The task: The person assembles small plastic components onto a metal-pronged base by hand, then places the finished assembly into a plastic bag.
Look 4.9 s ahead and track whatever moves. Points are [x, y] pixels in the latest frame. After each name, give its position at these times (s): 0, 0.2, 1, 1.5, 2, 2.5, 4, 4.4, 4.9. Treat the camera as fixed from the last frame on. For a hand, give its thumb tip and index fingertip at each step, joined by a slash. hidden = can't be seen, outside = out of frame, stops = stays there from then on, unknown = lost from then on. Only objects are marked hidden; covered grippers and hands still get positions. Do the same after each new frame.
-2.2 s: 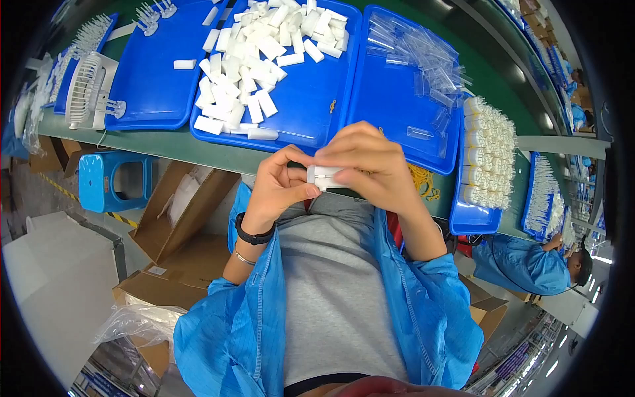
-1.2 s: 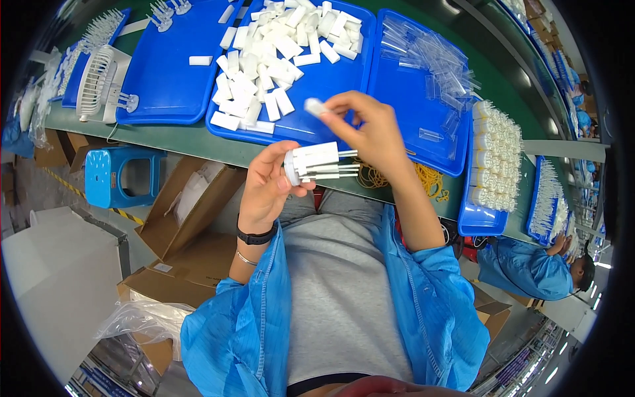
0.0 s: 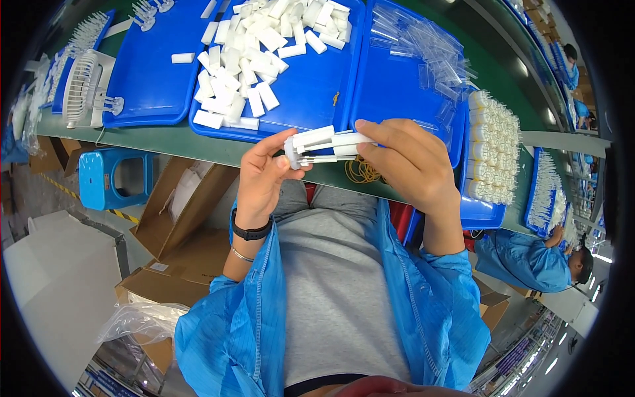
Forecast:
white pronged base: [296, 152] [297, 152] [309, 166] [300, 173] [291, 162] [284, 154] [301, 164] [300, 165] [297, 169]
white plastic block: [351, 140] [352, 139] [321, 161] hidden hidden hidden hidden hidden hidden
white plastic block: [268, 95] [268, 95] [268, 95] [268, 95] [265, 96] [304, 92] [322, 151] [318, 159] [316, 162]
left hand: [285, 157]/[293, 130] [286, 157]/[295, 131] [304, 167]/[311, 145] [295, 180]/[294, 162] [287, 168]/[293, 135] [280, 162]/[282, 134] [301, 171]/[303, 145] [303, 175]/[300, 149] [297, 172]/[305, 143]
right hand: [375, 158]/[372, 143] [373, 159]/[372, 141] [345, 185]/[343, 169] [285, 103]/[292, 88] [281, 104]/[283, 94] [314, 102]/[320, 90] [342, 158]/[336, 140] [340, 167]/[343, 155] [316, 103]/[307, 93]

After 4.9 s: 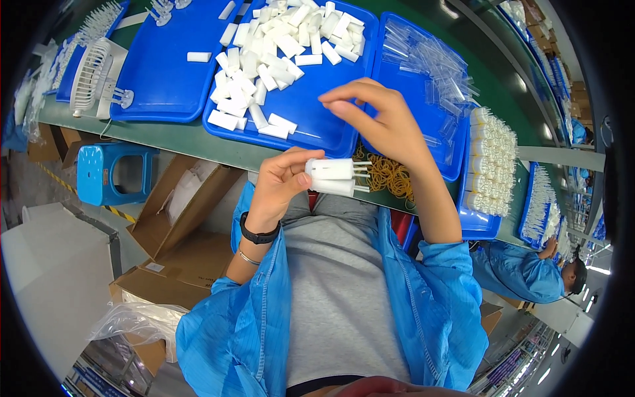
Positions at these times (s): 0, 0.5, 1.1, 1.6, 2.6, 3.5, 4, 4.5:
white pronged base: [312, 175] [306, 169] [301, 153] [304, 153] [316, 161] [321, 168] [310, 165] [309, 168]
white plastic block: [283, 124] [291, 112] [377, 120] [375, 145] [351, 155] [340, 170] [329, 165] hidden
left hand: [312, 177]/[320, 150] [307, 172]/[314, 149] [303, 166]/[298, 132] [308, 171]/[301, 135] [319, 177]/[317, 145] [323, 185]/[321, 142] [311, 176]/[313, 145] [308, 173]/[312, 151]
right hand: [336, 112]/[327, 102] [302, 119]/[292, 105] [383, 122]/[373, 105] [379, 144]/[374, 125] [360, 156]/[360, 149] [350, 178]/[338, 161] [295, 86]/[295, 69] [279, 87]/[284, 74]

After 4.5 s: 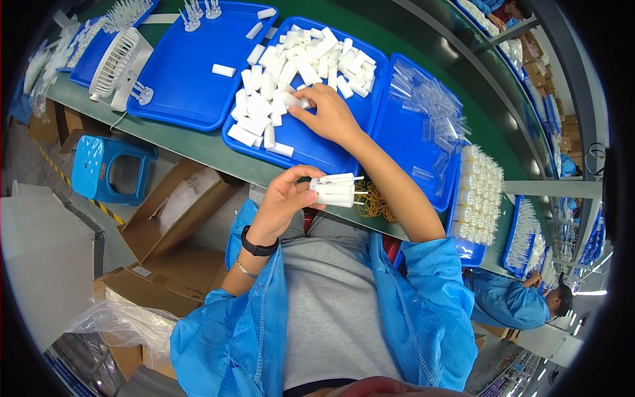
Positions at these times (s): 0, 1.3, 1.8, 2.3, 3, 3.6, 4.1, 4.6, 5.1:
white plastic block: [292, 100] [375, 161] [361, 174] [337, 179] [334, 185] hidden hidden hidden hidden
clear plastic sleeve: [423, 174] [423, 174] [423, 174] [423, 174] [423, 174] [423, 172] [397, 181] [372, 188] [367, 189]
left hand: [315, 194]/[320, 175] [312, 192]/[314, 166] [312, 199]/[314, 170] [316, 203]/[320, 172] [318, 201]/[322, 174] [322, 195]/[323, 173] [323, 191]/[328, 173] [330, 196]/[333, 172] [331, 200]/[325, 175]
right hand: [293, 112]/[298, 101] [383, 164]/[386, 157] [369, 174]/[370, 167] [358, 190]/[353, 176] [349, 196]/[344, 175] [421, 178]/[426, 163] [396, 190]/[401, 173] [367, 205]/[377, 184] [371, 205]/[377, 187]

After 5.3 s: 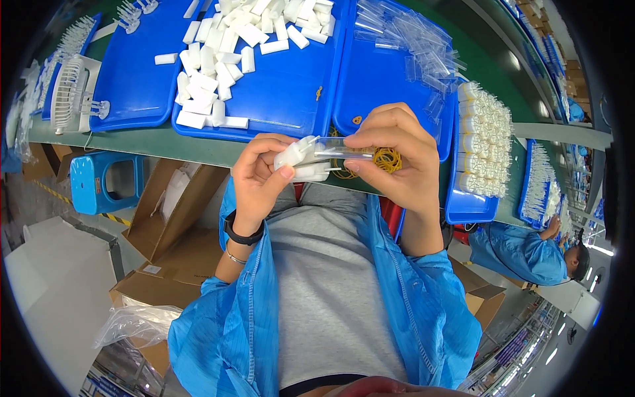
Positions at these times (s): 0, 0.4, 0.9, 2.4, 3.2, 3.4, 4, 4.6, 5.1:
clear plastic sleeve: [342, 149] [332, 149] [329, 153] [322, 159] [317, 160] [313, 160] [313, 164] [320, 165] [306, 149]
left hand: [293, 168]/[284, 145] [298, 170]/[295, 148] [295, 170]/[293, 148] [298, 177]/[293, 155] [298, 169]/[293, 154] [297, 168]/[292, 153] [299, 172]/[298, 158] [299, 179]/[297, 160] [283, 164]/[284, 134]
right hand: [350, 164]/[350, 141] [337, 166]/[329, 126] [342, 169]/[339, 138] [318, 179]/[320, 146] [326, 178]/[335, 150] [322, 179]/[333, 153] [328, 184]/[344, 161] [332, 182]/[337, 160] [316, 167]/[314, 140]

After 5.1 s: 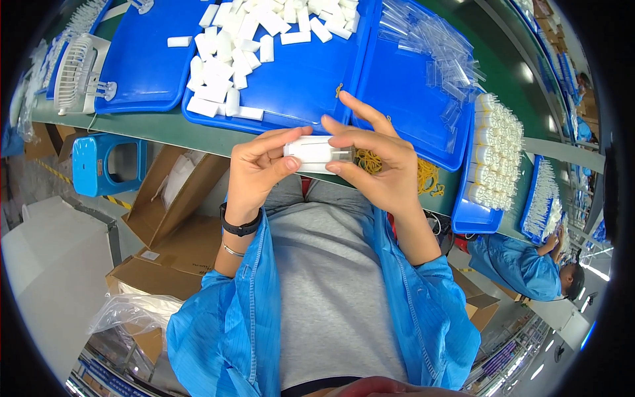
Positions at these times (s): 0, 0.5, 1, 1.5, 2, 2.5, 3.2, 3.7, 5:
white pronged base: [290, 154] [293, 157] [286, 161] [307, 162] [310, 153] [301, 153] [306, 159] [307, 163] [309, 171]
clear plastic sleeve: [327, 151] [323, 158] [310, 161] [335, 155] [336, 138] hidden hidden hidden hidden
clear plastic sleeve: [451, 111] [451, 111] [451, 111] [451, 111] [448, 113] [411, 133] [366, 158] [357, 156] [347, 170]
left hand: [297, 162]/[300, 130] [279, 154]/[304, 122] [272, 163]/[290, 138] [302, 166]/[308, 146] [313, 166]/[315, 135] [312, 161]/[314, 131] [322, 170]/[320, 137] [325, 174]/[320, 144] [330, 184]/[326, 162]
right hand: [333, 167]/[333, 140] [325, 177]/[322, 139] [324, 181]/[319, 158] [356, 168]/[341, 134] [447, 122]/[448, 102] [402, 140]/[405, 124] [354, 179]/[369, 144] [346, 186]/[367, 150] [349, 200]/[369, 168]

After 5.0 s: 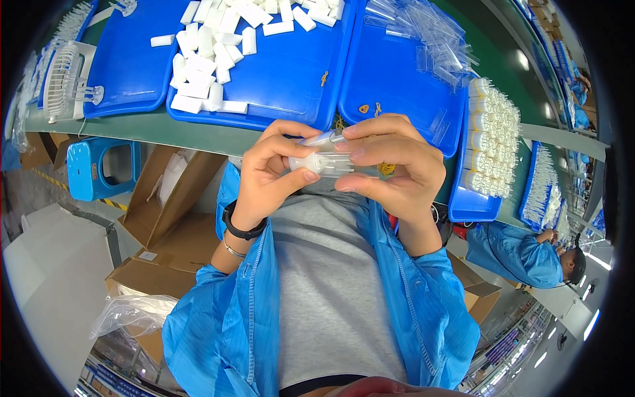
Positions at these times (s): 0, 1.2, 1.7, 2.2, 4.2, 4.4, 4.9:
white pronged base: [295, 162] [286, 159] [281, 145] [289, 144] [295, 154] [299, 155] [303, 155]
clear plastic sleeve: [332, 159] [344, 156] [331, 136] [313, 135] hidden hidden hidden
clear plastic sleeve: hidden hidden hidden hidden [368, 145] [361, 141] [343, 144]
left hand: [318, 175]/[312, 152] [313, 168]/[310, 143] [294, 156]/[291, 112] [302, 151]/[300, 111] [301, 153]/[304, 128] [310, 159]/[311, 133] [322, 167]/[315, 140]
right hand: [336, 191]/[356, 157] [341, 175]/[350, 144] [345, 137]/[338, 115] [326, 149]/[326, 106] [381, 161]/[392, 145] [374, 151]/[375, 143] [347, 162]/[354, 133]

